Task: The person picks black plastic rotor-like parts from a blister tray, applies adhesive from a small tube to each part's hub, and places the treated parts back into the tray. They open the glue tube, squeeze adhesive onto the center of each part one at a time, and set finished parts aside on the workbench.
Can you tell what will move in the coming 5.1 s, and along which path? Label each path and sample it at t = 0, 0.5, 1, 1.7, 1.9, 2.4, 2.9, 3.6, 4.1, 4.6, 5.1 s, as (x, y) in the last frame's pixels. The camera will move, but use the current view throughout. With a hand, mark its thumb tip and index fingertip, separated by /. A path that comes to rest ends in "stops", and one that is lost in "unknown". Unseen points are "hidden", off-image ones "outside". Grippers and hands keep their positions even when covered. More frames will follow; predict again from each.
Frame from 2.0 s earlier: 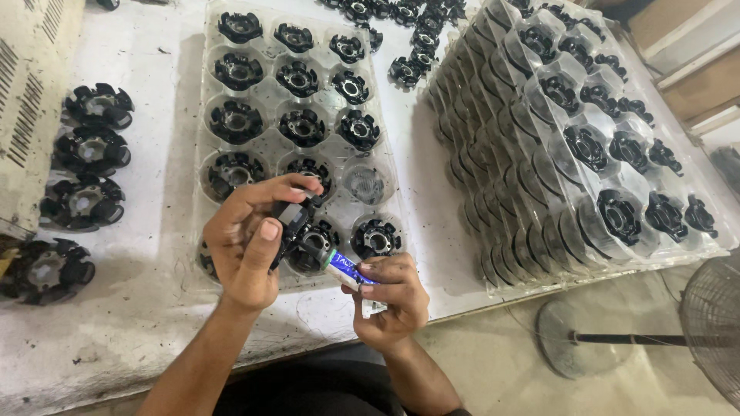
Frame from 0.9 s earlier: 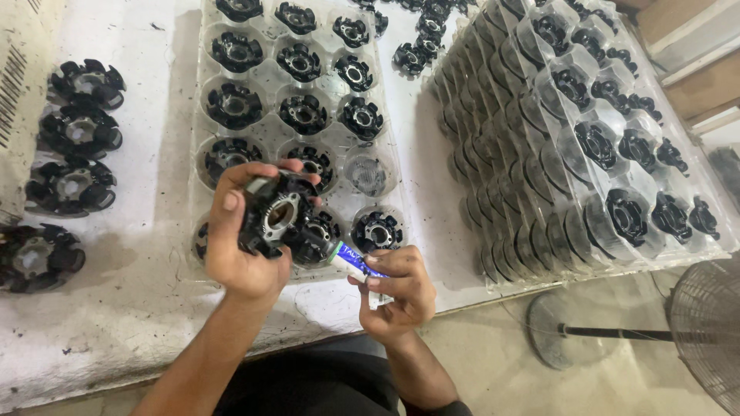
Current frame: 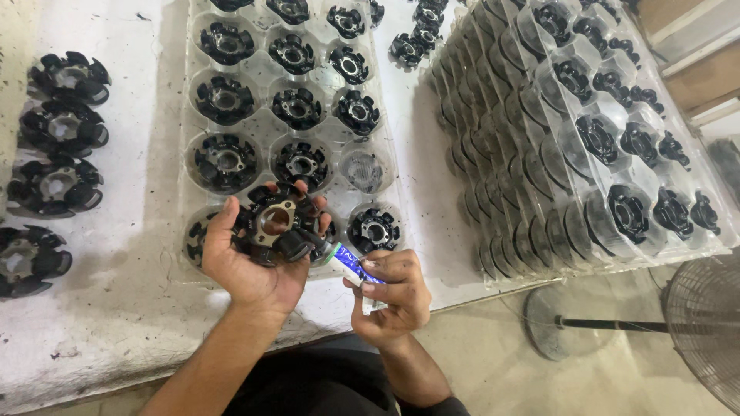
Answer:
blue and white glue tube: (351, 268) (419, 269) (411, 256) (407, 234) (411, 234) (375, 236) (346, 281) (352, 287) (353, 284) (351, 271) (351, 268)
black rotor-like part: (277, 222) (303, 184) (369, 170) (365, 166) stops
black rotor-like part: (225, 99) (225, 99) (225, 99) (225, 99) (229, 103) (240, 209) (269, 234) (290, 239) (278, 233) stops
left hand: (228, 200)/(271, 189) (269, 156)/(304, 159) (382, 139)/(383, 139) (237, 97)/(222, 92) (255, 109)/(230, 92) (197, 223)/(225, 164) (231, 241)/(265, 201) (256, 235)/(292, 204) (242, 224)/(281, 195) (226, 218)/(270, 195) (229, 211)/(271, 196)
right hand: (355, 276)/(369, 285) (410, 280)/(438, 286) (398, 276)/(407, 282) (405, 249)/(430, 249) (408, 250)/(434, 249) (378, 252)/(400, 243) (340, 289)/(373, 296) (355, 292)/(370, 300) (359, 291)/(372, 299) (354, 278)/(374, 290) (350, 275)/(368, 287)

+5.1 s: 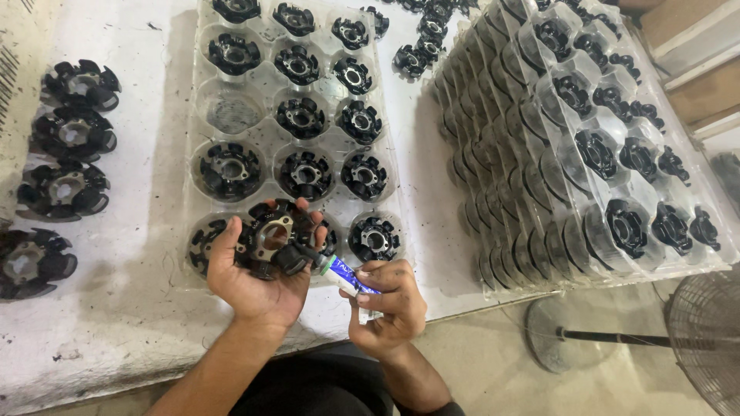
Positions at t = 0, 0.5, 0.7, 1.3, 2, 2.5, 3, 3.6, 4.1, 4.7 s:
blue and white glue tube: (348, 277) (402, 264) (388, 268) (410, 270) (353, 246) (354, 275) stops
black rotor-like part: (275, 237) (234, 115) (241, 103) (232, 108) stops
black rotor-like part: (234, 53) (234, 53) (234, 53) (241, 55) (260, 186) (277, 212) (276, 209) (270, 213) (280, 223) (278, 221)
left hand: (230, 219)/(271, 204) (187, 86)/(228, 88) (229, 58)/(237, 64) (266, 67)/(238, 49) (225, 185)/(257, 142) (272, 231)/(293, 188) (271, 220)/(296, 183) (242, 205)/(276, 172) (238, 206)/(277, 189) (239, 202)/(279, 187)
right hand: (347, 284)/(365, 296) (389, 271)/(415, 282) (386, 277)/(413, 286) (405, 280)/(428, 285) (349, 257)/(378, 259) (352, 280)/(376, 291) (355, 277)/(369, 285) (362, 276)/(377, 286) (367, 282)/(377, 290) (360, 281)/(372, 286)

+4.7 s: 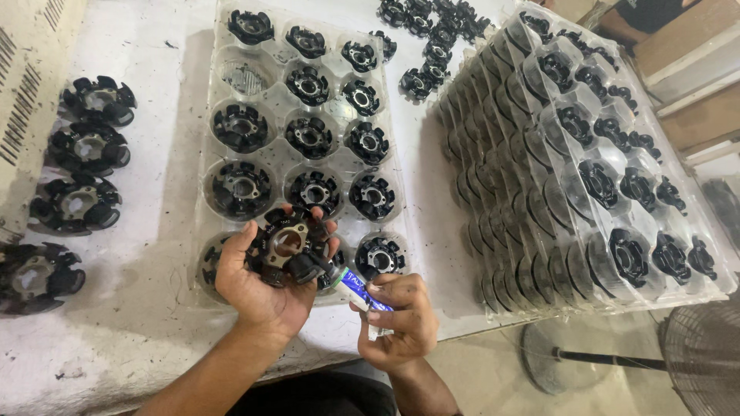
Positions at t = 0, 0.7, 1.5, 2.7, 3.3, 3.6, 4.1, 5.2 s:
blue and white glue tube: (360, 294) (393, 288) (391, 294) (379, 324) (374, 327) (375, 324) (377, 319) (373, 316)
black rotor-like part: (288, 245) (248, 75) (254, 78) stops
black rotor-like part: (309, 135) (309, 135) (315, 140) (331, 276) (332, 277) (332, 274) (325, 268) (317, 268)
left hand: (247, 222)/(287, 208) (236, 19)/(239, 20) (320, 161)/(307, 154) (297, 271)/(320, 240) (322, 279)/(337, 252) (318, 270)/(334, 246) (287, 259)/(315, 234) (274, 252)/(307, 240)
right hand: (363, 303)/(376, 310) (388, 299)/(411, 307) (383, 298)/(406, 311) (373, 326)/(403, 341) (380, 338)/(392, 345) (381, 334)/(391, 342) (383, 328)/(395, 337) (377, 323)/(388, 331)

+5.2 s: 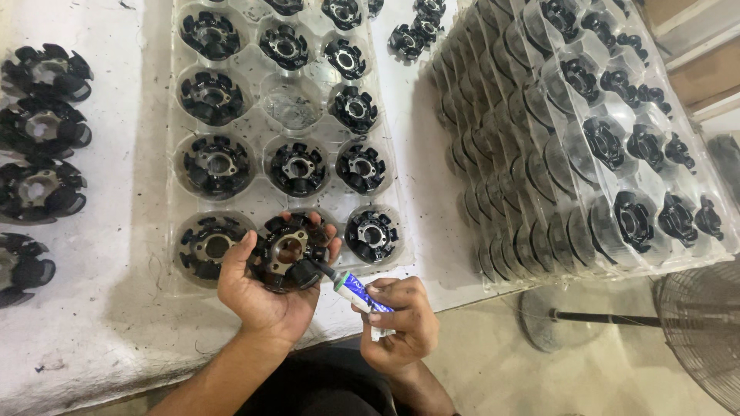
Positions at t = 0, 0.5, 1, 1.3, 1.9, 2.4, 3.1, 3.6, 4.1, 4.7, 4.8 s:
blue and white glue tube: (361, 297) (397, 278) (410, 273) (410, 275) (423, 281) (361, 223) (361, 262) (351, 253) stops
black rotor-like part: (289, 251) (287, 110) (293, 103) stops
black rotor-like part: (284, 45) (284, 45) (284, 45) (292, 40) (301, 213) (270, 161) (271, 233) (279, 240) (275, 233) (273, 218) (264, 210)
left hand: (247, 234)/(284, 218) (256, 72)/(273, 81) (310, 55)/(289, 50) (323, 44)/(288, 33) (285, 226)/(295, 176) (215, 115)/(268, 100) (212, 178)/(266, 149) (269, 217)/(290, 174) (270, 209)/(292, 169) (246, 196)/(278, 160) (216, 185)/(258, 153)
right hand: (367, 303)/(377, 313) (388, 287)/(416, 295) (404, 282)/(428, 289) (409, 285)/(433, 290) (414, 293)/(443, 296) (362, 233)/(384, 237) (355, 267)/(389, 284) (347, 256)/(370, 274) (352, 256)/(373, 273) stops

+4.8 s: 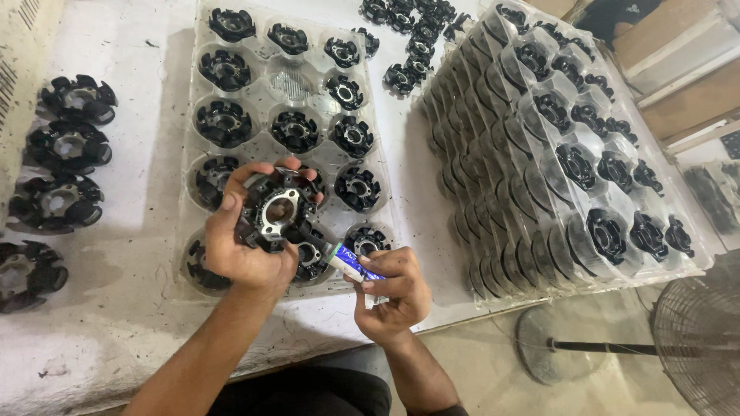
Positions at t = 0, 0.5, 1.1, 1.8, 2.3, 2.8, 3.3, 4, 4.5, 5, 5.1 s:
blue and white glue tube: (353, 265) (363, 285) (363, 281) (364, 282) (410, 273) (412, 305) (436, 295) (418, 276) (372, 300) (362, 314) (363, 313)
black rotor-like part: (279, 210) (287, 228) (292, 235) (293, 235) (272, 159) (286, 114) (295, 82) stops
black rotor-like part: (351, 136) (351, 136) (351, 136) (351, 136) (351, 136) (351, 136) (351, 136) (285, 219) (300, 252) (301, 262) (299, 261)
left hand: (230, 197)/(268, 171) (239, 215)/(278, 191) (249, 217)/(285, 202) (251, 216)/(289, 204) (239, 127)/(267, 129) unknown
right hand: (352, 270)/(370, 284) (351, 296)/(372, 307) (365, 286)/(378, 298) (363, 289)/(377, 299) (404, 281)/(427, 290) (409, 315)/(426, 322) (435, 305)/(454, 310) (421, 289)/(441, 285) (364, 307)/(396, 318) (364, 322)/(382, 333) (365, 322)/(381, 332)

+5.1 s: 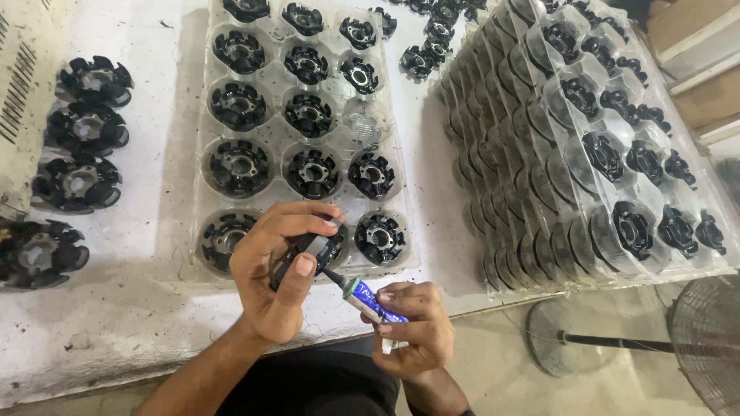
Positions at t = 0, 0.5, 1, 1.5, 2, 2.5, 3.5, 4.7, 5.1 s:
blue and white glue tube: (371, 303) (372, 300) (372, 292) (368, 296) (372, 298) (426, 285) (429, 296) (383, 299) (384, 327)
black rotor-like part: (308, 251) (311, 246) (292, 244) (295, 252) (298, 252) (338, 168) (370, 122) stops
black rotor-like part: (358, 74) (358, 74) (358, 74) (358, 74) (358, 74) (358, 74) (358, 74) (289, 239) (317, 267)
left hand: (309, 256)/(326, 227) (299, 242)/(321, 219) (257, 232)/(285, 204) (253, 234)/(290, 217) (257, 232)/(295, 217) (326, 130)/(339, 133) (395, 96)/(354, 72) (239, 237)/(283, 212) (296, 277)/(329, 249)
right hand: (374, 311)/(389, 323) (377, 314)/(389, 320) (379, 303)/(393, 312) (372, 306)/(387, 315) (373, 302)/(393, 315) (420, 293)/(442, 303) (425, 305)/(438, 315) (377, 308)/(403, 318) (374, 330)/(398, 346)

